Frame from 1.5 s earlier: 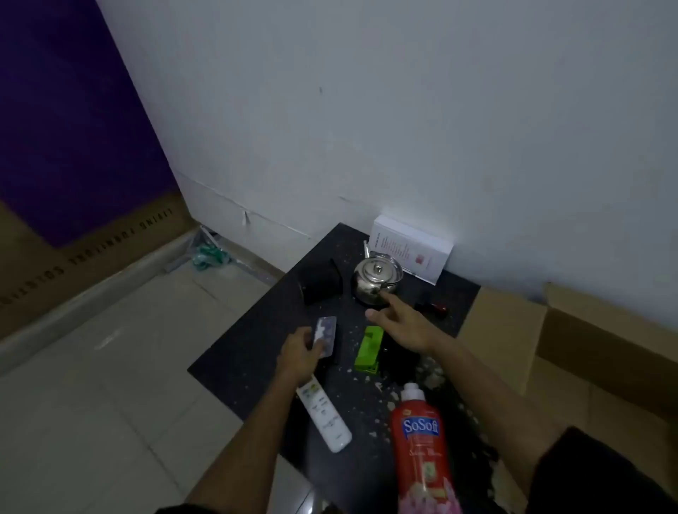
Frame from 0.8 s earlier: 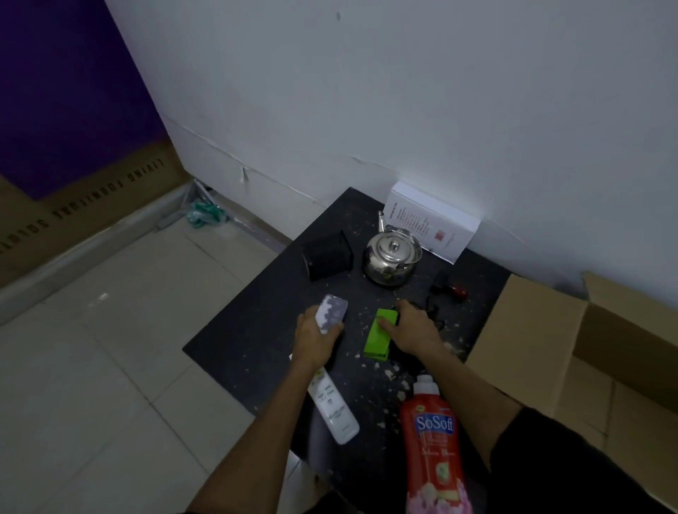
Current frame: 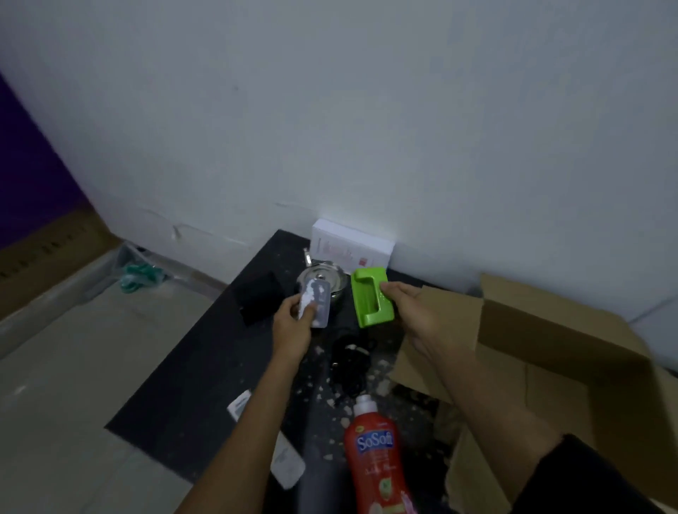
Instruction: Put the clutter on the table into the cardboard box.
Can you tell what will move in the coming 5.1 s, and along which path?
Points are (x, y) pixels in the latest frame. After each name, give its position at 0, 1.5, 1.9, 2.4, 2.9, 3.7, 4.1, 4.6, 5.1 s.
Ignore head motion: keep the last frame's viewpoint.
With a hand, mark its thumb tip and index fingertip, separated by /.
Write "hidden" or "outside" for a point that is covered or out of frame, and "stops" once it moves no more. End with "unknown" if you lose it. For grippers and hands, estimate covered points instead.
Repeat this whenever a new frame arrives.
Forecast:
green plastic hole punch: (371, 297) (511, 351) (505, 353) stops
small black case with clear lid: (316, 302) (480, 321) (498, 333) (550, 382) (561, 386) (553, 376) (546, 375) stops
left hand: (312, 305)/(307, 297) (478, 316)/(476, 315) (491, 323)/(496, 328) (545, 354)/(552, 362) (551, 365)/(561, 369) (527, 365)/(538, 369) (525, 365)/(535, 372) (509, 308)/(508, 305) (352, 325)/(349, 319)
right hand: (379, 287)/(375, 290) (500, 352)/(499, 351) (527, 355)/(510, 358) (582, 384)/(570, 368) (597, 390)/(587, 393) (578, 386)/(567, 387) (576, 382)/(560, 383) (552, 324)/(550, 330) (397, 318)/(402, 311)

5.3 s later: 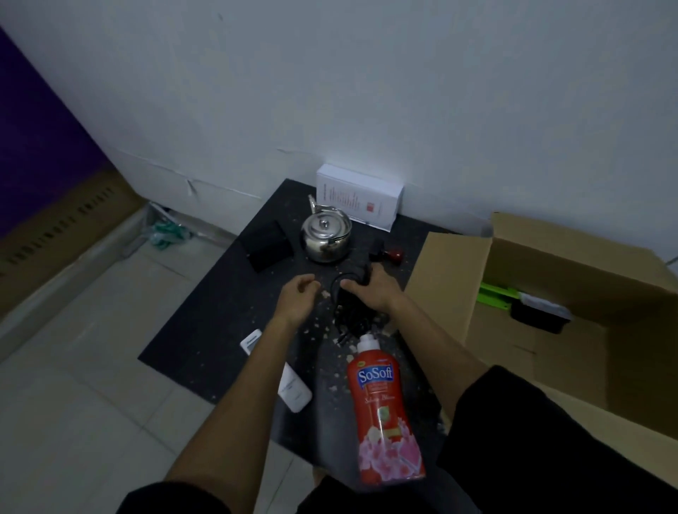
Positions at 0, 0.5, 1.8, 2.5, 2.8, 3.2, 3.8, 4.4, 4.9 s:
coiled black cable: (352, 304) (341, 305) (337, 249) (408, 164) (454, 197) (530, 210) (599, 283) (632, 352) (617, 322)
black mesh pen holder: (267, 245) (267, 245) (267, 244) (360, 222) (416, 231) (487, 242) (554, 306) (589, 354) (596, 339)
left hand: (316, 285)/(315, 279) (299, 291)/(300, 286) (270, 252)/(247, 230) (372, 241)/(347, 207) (434, 245)/(408, 207) (507, 256)/(484, 207) (582, 321)/(550, 278) (604, 370)/(615, 333) (603, 361)/(605, 329)
right hand: (340, 280)/(367, 268) (336, 303)/(367, 272) (332, 246)/(340, 249) (407, 165)/(410, 166) (453, 203)/(459, 196) (565, 187)/(580, 177) (641, 256)/(628, 259) (621, 373)/(631, 334) (617, 340)/(626, 298)

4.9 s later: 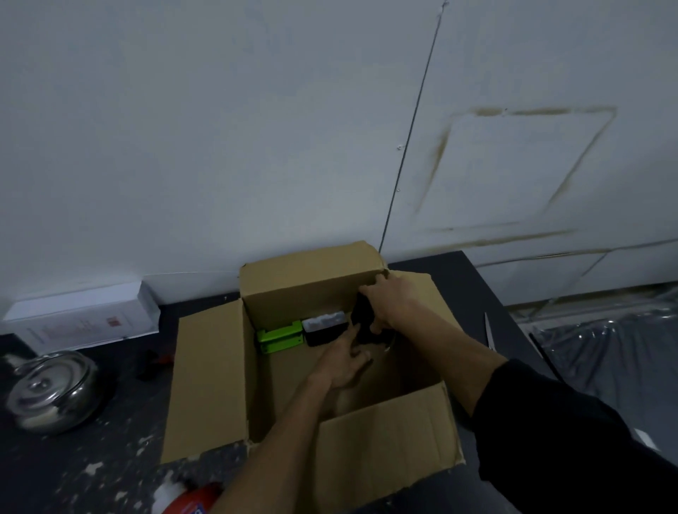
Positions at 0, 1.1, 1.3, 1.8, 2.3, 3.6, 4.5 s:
white remote control: outside outside outside outside outside (280, 340) (294, 384)
red-handled black stamp: (154, 362) (154, 362) (154, 362) (154, 362) (154, 362) (129, 372) (172, 356)
left hand: (372, 349)/(364, 319) (316, 306)/(311, 284) (250, 312)/(249, 292) outside/(26, 503) outside (160, 366)/(164, 355) (159, 367)/(163, 346)
right hand: (373, 325)/(364, 287) (345, 269)/(342, 271) (278, 301)/(277, 301) (84, 480)/(88, 457) outside (275, 313)/(276, 314) (287, 367)/(292, 371)

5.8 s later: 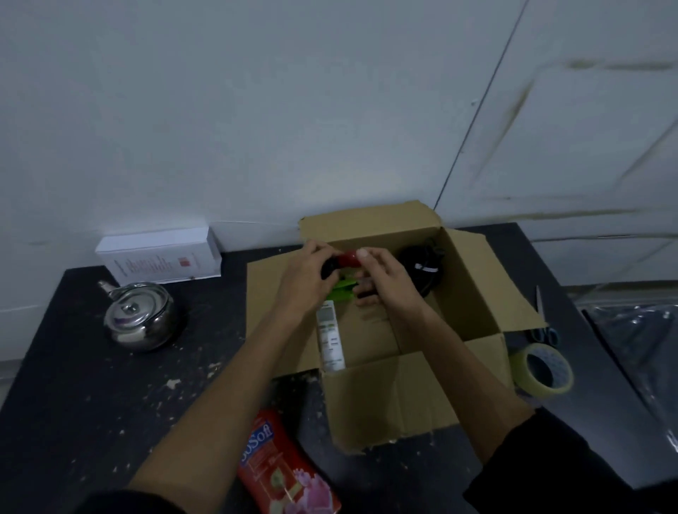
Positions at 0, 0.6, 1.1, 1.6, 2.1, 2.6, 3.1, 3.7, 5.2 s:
red-handled black stamp: (341, 263) (460, 284) (436, 310) (429, 297) (436, 293) stops
steel kettle: (141, 316) (141, 316) (141, 316) (141, 316) (141, 316) (141, 316) (141, 316) (141, 316) (173, 260)
left hand: (336, 271)/(340, 254) (382, 294)/(381, 281) (395, 327)/(391, 315) (410, 326)/(404, 306) (427, 326)/(428, 305) (425, 324)/(428, 299) (386, 301)/(385, 286) (190, 306)/(184, 288) (156, 292)/(147, 263)
right hand: (360, 253)/(357, 258) (456, 278)/(462, 279) (437, 310)/(438, 299) (439, 297)/(436, 283) (435, 322)/(435, 314) (433, 321)/(433, 307) (405, 313)/(404, 304) (255, 301)/(262, 268) (170, 295)/(182, 240)

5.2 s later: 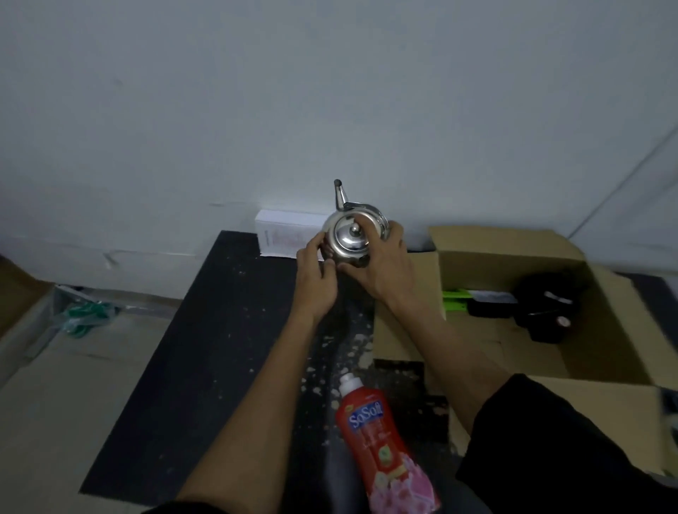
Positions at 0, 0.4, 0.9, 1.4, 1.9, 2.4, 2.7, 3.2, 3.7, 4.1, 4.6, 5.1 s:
steel kettle: (354, 234) (505, 272) (512, 323) (496, 330) stops
red SoSoft bottle: (382, 450) (382, 450) (382, 450) (382, 450) (382, 450) (388, 450) (381, 449) (397, 361) (540, 328) (555, 358) (562, 366) (570, 365)
left hand: (329, 259)/(326, 233) (473, 288)/(479, 258) (497, 340)/(503, 304) (490, 340)/(495, 310) (429, 316)/(426, 292) (397, 422)/(353, 414) (388, 425)/(366, 424) (417, 346)/(367, 325) (532, 296)/(483, 265) (538, 357)/(515, 304) (546, 345)/(505, 331) (549, 371)/(522, 335)
right hand: (339, 264)/(358, 220) (484, 299)/(523, 257) (504, 348)/(527, 306) (498, 354)/(516, 313) (501, 328)/(515, 302) (393, 422)/(386, 367) (398, 416)/(391, 366) (429, 379)/(417, 327) (572, 335)/(547, 295) (578, 338)/(553, 345) (587, 348)/(553, 350) (579, 350)/(571, 369)

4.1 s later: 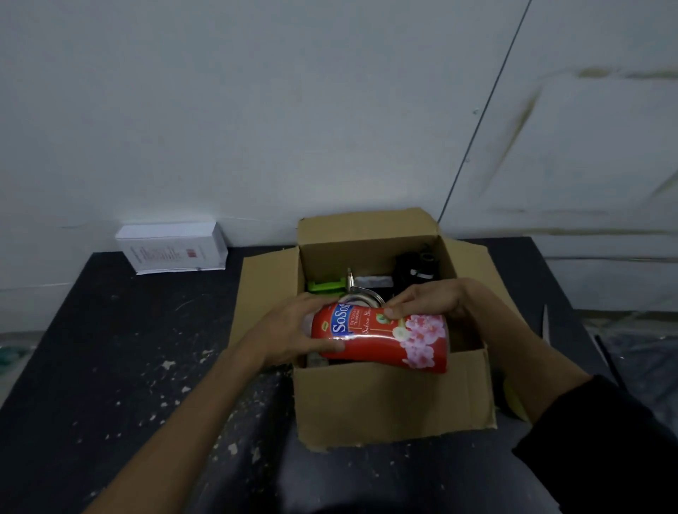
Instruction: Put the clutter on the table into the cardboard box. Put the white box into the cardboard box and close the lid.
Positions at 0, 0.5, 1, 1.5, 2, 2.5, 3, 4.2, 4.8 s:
red SoSoft bottle: (379, 336) (386, 342) (394, 341) (394, 350) (393, 356) (392, 349) stops
left hand: (342, 341)/(336, 293) (352, 328)/(343, 318) (361, 352)/(355, 319) (364, 350)/(353, 338) (370, 357)/(351, 348) (367, 340)/(342, 326) (350, 312)/(330, 288) (249, 266)/(245, 256) (140, 242)/(127, 235)
right hand: (387, 314)/(381, 323) (394, 323)/(386, 327) (402, 324)/(407, 341) (394, 336)/(419, 348) (399, 340)/(420, 354) (373, 332)/(368, 328) (370, 309)/(369, 311) (291, 264)/(297, 281) (191, 233)/(214, 223)

